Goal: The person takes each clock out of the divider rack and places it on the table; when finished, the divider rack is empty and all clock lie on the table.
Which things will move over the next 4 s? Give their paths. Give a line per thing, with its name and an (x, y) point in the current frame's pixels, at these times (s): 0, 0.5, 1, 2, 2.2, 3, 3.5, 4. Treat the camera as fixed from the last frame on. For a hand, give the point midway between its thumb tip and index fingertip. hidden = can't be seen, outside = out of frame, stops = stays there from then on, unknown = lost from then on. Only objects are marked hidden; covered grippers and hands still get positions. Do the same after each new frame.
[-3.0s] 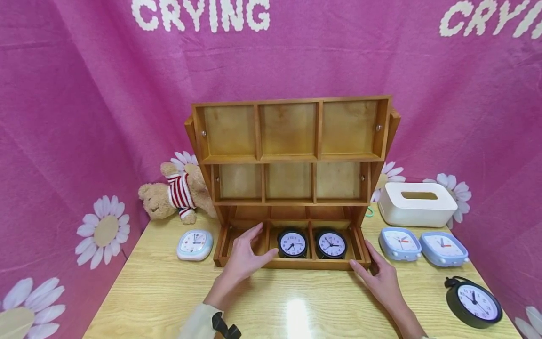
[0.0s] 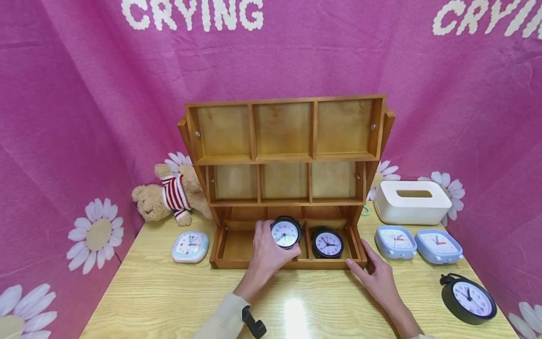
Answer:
black round alarm clock: (285, 233) (273, 236) (254, 242) (181, 245) (161, 244) (149, 248) stops
left hand: (289, 231) (279, 234) (260, 240) (188, 242) (171, 241) (156, 245) (155, 247) (150, 239)

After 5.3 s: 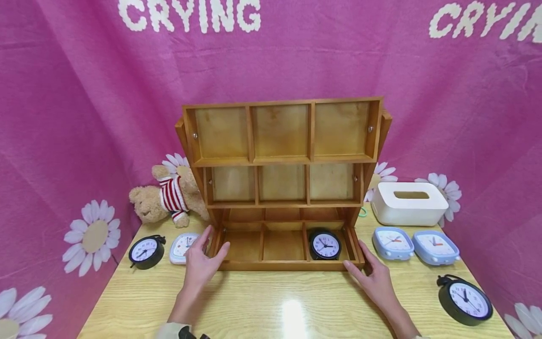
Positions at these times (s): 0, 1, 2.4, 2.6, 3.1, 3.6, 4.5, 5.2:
black round alarm clock: (325, 246) (325, 246) (327, 245) (327, 244) (329, 237) (327, 234) (277, 252) (209, 266)
left hand: (225, 232) (292, 231) (331, 248) (331, 248) (332, 237) (329, 232) (281, 249) (217, 262)

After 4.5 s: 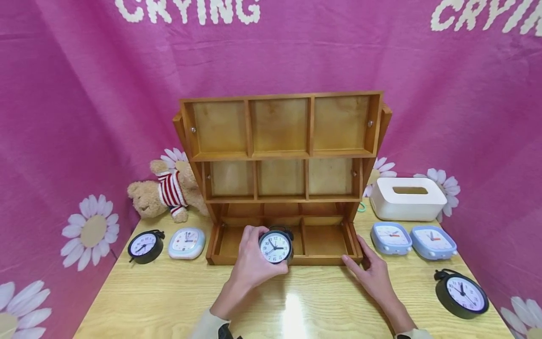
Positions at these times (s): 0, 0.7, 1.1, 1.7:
black round alarm clock: (276, 247) (208, 261) (176, 277) hidden
left hand: (280, 245) (216, 257) (186, 271) unknown

